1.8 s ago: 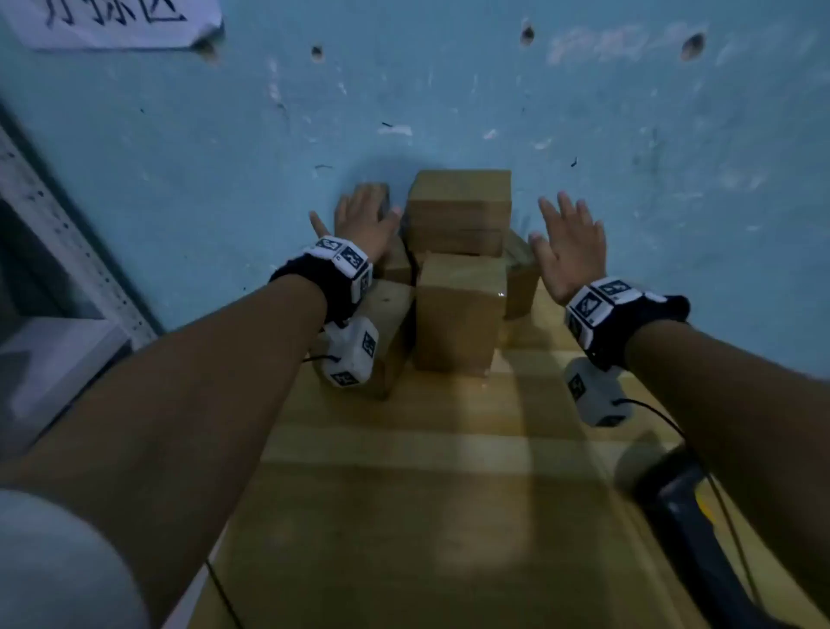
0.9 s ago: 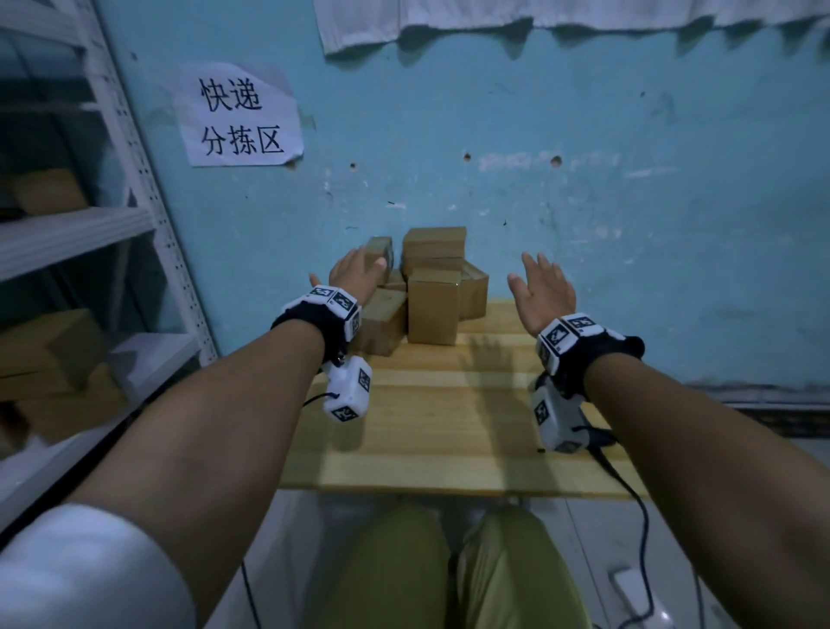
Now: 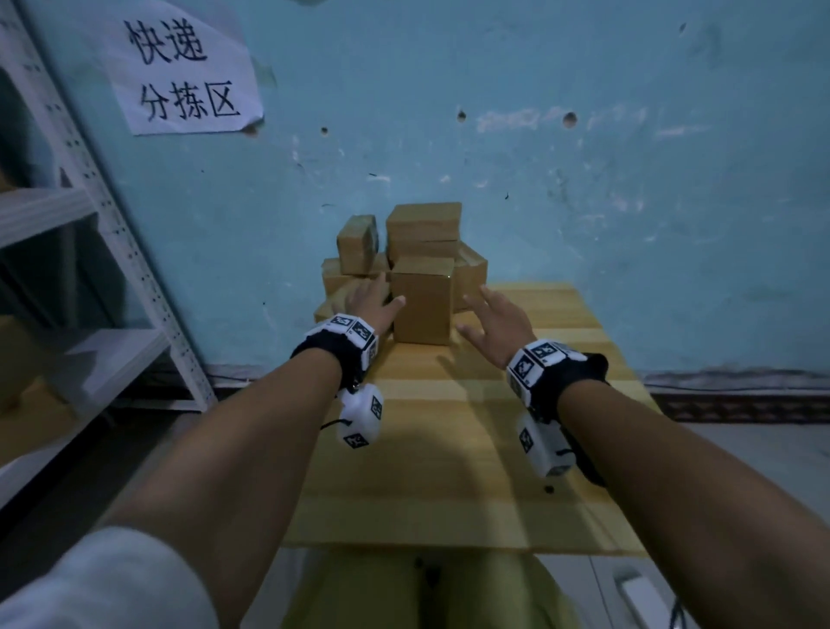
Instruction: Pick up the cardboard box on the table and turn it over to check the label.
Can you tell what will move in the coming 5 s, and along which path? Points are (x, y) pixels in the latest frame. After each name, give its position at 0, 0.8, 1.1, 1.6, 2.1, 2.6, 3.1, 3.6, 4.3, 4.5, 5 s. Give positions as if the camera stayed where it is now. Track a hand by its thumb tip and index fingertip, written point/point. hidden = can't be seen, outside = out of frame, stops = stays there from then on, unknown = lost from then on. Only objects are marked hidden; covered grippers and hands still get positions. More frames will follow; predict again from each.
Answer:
cardboard box with yellow-marked white label: (423, 300) (426, 299) (427, 283) (423, 334) (418, 376) (423, 367) (423, 374) (422, 375) (407, 357) (413, 367) (407, 376)
left hand: (402, 298)/(379, 275) (407, 269)/(390, 263) (405, 257)/(385, 245) (392, 302)/(374, 276) (383, 355)/(363, 320) (384, 379)/(380, 364) (384, 387)/(371, 364) (383, 390)/(371, 379) (417, 370)/(338, 325) (405, 368)/(361, 331) (400, 369)/(385, 352)
right hand: (458, 323)/(466, 292) (423, 295)/(460, 270) (422, 278)/(456, 251) (428, 327)/(463, 283) (421, 370)/(454, 328) (429, 377)/(455, 339) (430, 385)/(457, 345) (429, 386)/(458, 345) (396, 399)/(449, 322) (395, 387)/(437, 334) (410, 376)/(433, 348)

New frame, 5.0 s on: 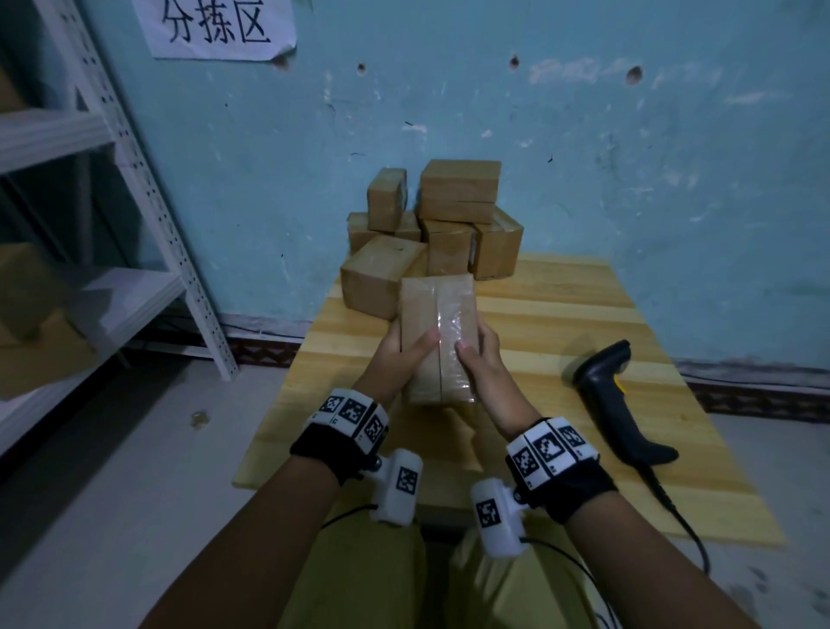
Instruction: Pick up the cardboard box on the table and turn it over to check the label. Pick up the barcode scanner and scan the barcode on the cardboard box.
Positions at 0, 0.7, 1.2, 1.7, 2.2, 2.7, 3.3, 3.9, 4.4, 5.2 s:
cardboard box with yellow-marked white label: (438, 338) (433, 330) (441, 322) (444, 326) (448, 304) (462, 333) (458, 316) (474, 335) stops
black barcode scanner: (615, 405) (615, 405) (615, 405) (615, 405) (615, 405) (615, 405) (615, 405) (615, 405) (615, 405) (607, 384)
left hand: (439, 330)/(420, 312) (407, 321)/(383, 286) (432, 333)/(403, 293) (434, 346)/(378, 279) (422, 330)/(383, 304) (440, 342)/(381, 263) (455, 324)/(403, 284) (464, 365)/(425, 311) (466, 367)/(428, 319) (463, 360)/(424, 315)
right hand: (450, 338)/(472, 312) (447, 351)/(481, 308) (470, 332)/(479, 305) (470, 333)/(477, 312) (477, 319)/(495, 304) (478, 309)/(481, 272) (473, 311)/(497, 291) (476, 342)/(495, 321) (494, 346)/(524, 327) (574, 396)/(598, 389)

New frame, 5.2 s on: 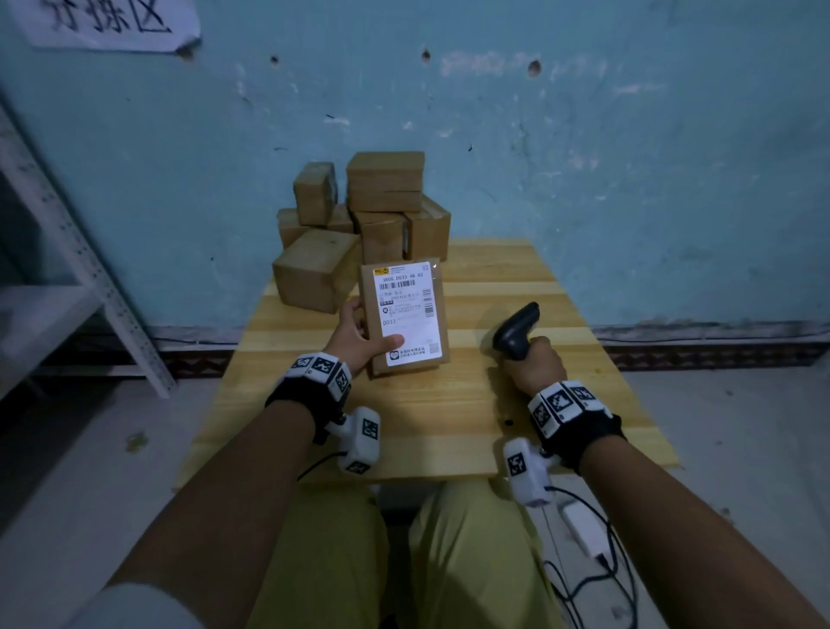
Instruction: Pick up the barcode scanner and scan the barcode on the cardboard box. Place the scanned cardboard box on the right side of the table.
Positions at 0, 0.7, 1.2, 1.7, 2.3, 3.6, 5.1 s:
cardboard box with yellow-marked white label: (403, 316) (394, 298) (394, 299) (390, 298) (390, 297) (401, 293) (555, 279)
black barcode scanner: (519, 342) (464, 315) (456, 319) (434, 321) (434, 322) (459, 301) (597, 280)
left hand: (399, 341)/(359, 302) (394, 323)/(348, 291) (391, 325)/(345, 293) (391, 323)/(344, 292) (396, 322)/(344, 291) (397, 313)/(355, 292) (529, 257)/(518, 280)
right hand: (503, 363)/(524, 354) (449, 327)/(453, 327) (442, 326)/(449, 326) (416, 326)/(423, 325) (416, 327)/(422, 327) (440, 309)/(443, 295) (571, 271)/(587, 283)

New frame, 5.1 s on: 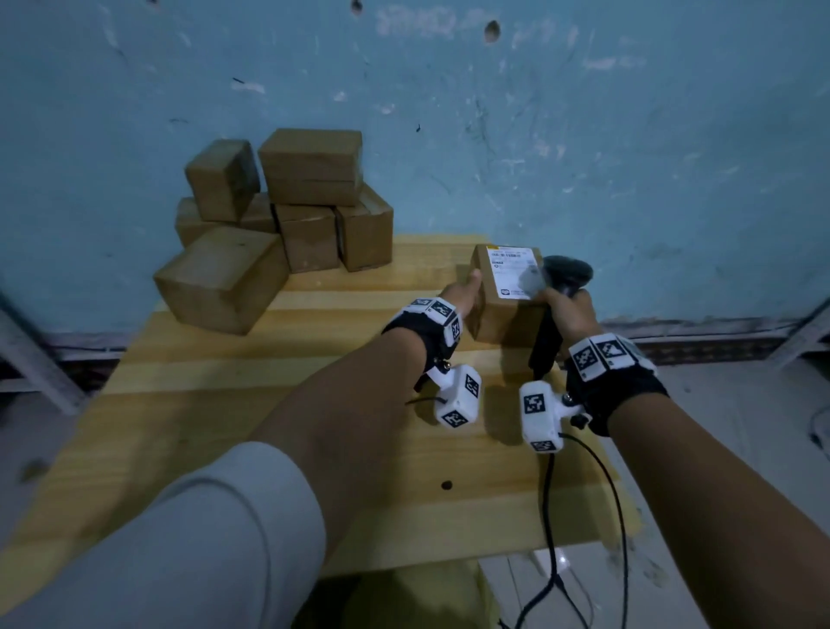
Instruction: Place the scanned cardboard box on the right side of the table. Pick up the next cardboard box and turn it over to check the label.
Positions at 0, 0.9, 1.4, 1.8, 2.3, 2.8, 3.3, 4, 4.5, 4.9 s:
black barcode scanner: (555, 306) (314, 273) (270, 280) (302, 276) (339, 295) (342, 298) (341, 305) (329, 291) (313, 290) (324, 311)
cardboard box with blue-marked white label: (223, 279) (230, 276) (232, 280) (247, 263) (278, 283) (283, 295) (286, 289) (267, 281) (265, 281) (279, 309)
left hand: (477, 270)/(467, 294) (176, 253)/(127, 246) (182, 267)/(178, 296) (205, 303)/(194, 268) (248, 296)/(220, 268) (227, 274)/(235, 274) (228, 263)/(227, 276) (225, 277)/(235, 270) (205, 272)/(197, 244) (279, 292)/(218, 262)
right hand: (526, 289)/(546, 299) (288, 263)/(286, 271) (236, 267)/(245, 272) (261, 262)/(295, 260) (315, 287)/(320, 272) (301, 289)/(334, 279) (291, 283)/(331, 282) (298, 284)/(299, 273) (279, 289)/(281, 265) (291, 307)/(296, 289)

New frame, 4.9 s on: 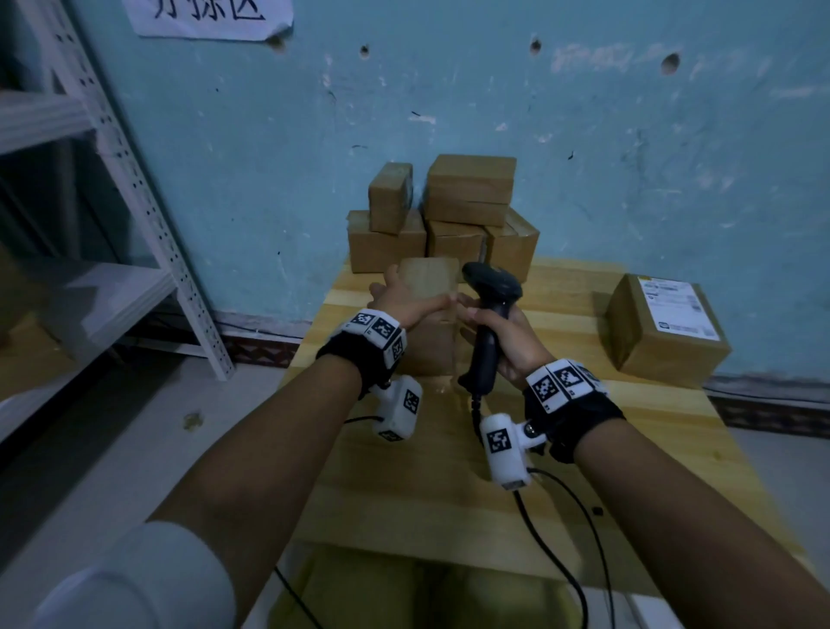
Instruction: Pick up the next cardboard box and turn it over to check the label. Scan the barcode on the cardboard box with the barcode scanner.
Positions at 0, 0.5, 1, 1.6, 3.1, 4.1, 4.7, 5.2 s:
black barcode scanner: (488, 322) (492, 322) (498, 315) (491, 316) (515, 309) (510, 315) (494, 335) (492, 337)
cardboard box with blue-marked white label: (429, 315) (426, 307) (421, 286) (428, 283) (453, 277) (457, 293) stops
left hand: (451, 300)/(395, 268) (437, 288)/(394, 269) (390, 292)/(396, 284) (455, 296)/(381, 280) (467, 301)/(420, 259) (461, 331)/(401, 280) (467, 329)/(403, 290) (468, 334)/(403, 295)
right hand: (463, 314)/(462, 299) (469, 315)/(467, 299) (477, 306)/(469, 290) (467, 321)/(470, 292) (491, 309)/(492, 280) (489, 308)/(489, 292) (473, 323)/(484, 335) (466, 326)/(477, 343)

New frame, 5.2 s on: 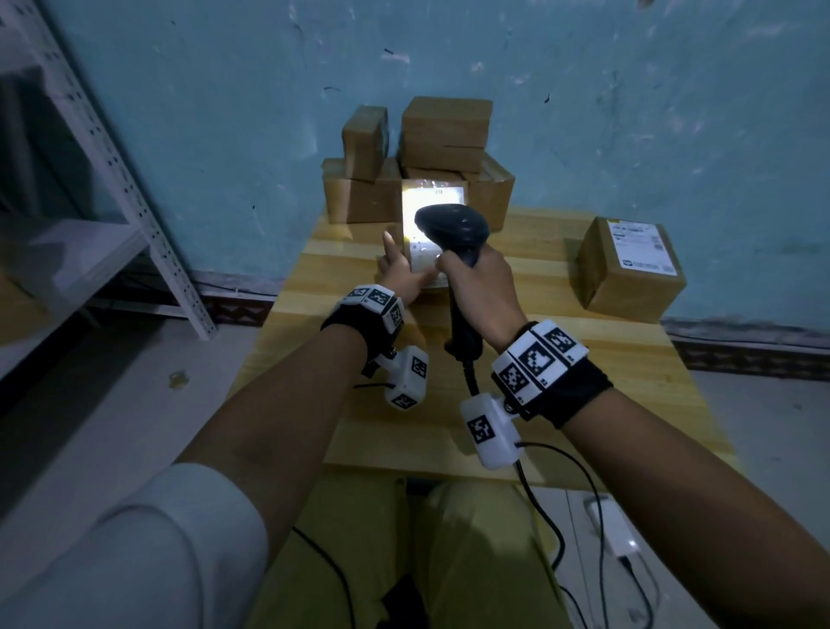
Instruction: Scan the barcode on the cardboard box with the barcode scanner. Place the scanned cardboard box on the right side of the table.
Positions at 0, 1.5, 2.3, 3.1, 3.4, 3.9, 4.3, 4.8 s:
black barcode scanner: (462, 267) (475, 271) (570, 221) (738, 207) (731, 219) (757, 207) (715, 175) (609, 82)
cardboard box with blue-marked white label: (432, 233) (435, 235) (518, 205) (659, 203) (658, 213) (678, 209) (653, 212) hidden
left hand: (443, 273)/(379, 238) (440, 271)/(382, 239) (525, 193)/(480, 204) (667, 184)/(621, 199) (666, 195)/(620, 206) (665, 173)/(618, 197) (603, 138)/(556, 167) (434, 72)/(421, 78)
right hand: (438, 258)/(447, 273) (455, 258)/(460, 260) (539, 204)/(556, 196) (712, 184)/(724, 176) (703, 197)/(724, 195) (742, 187)/(764, 177) (692, 154)/(713, 146) (585, 60)/(585, 68)

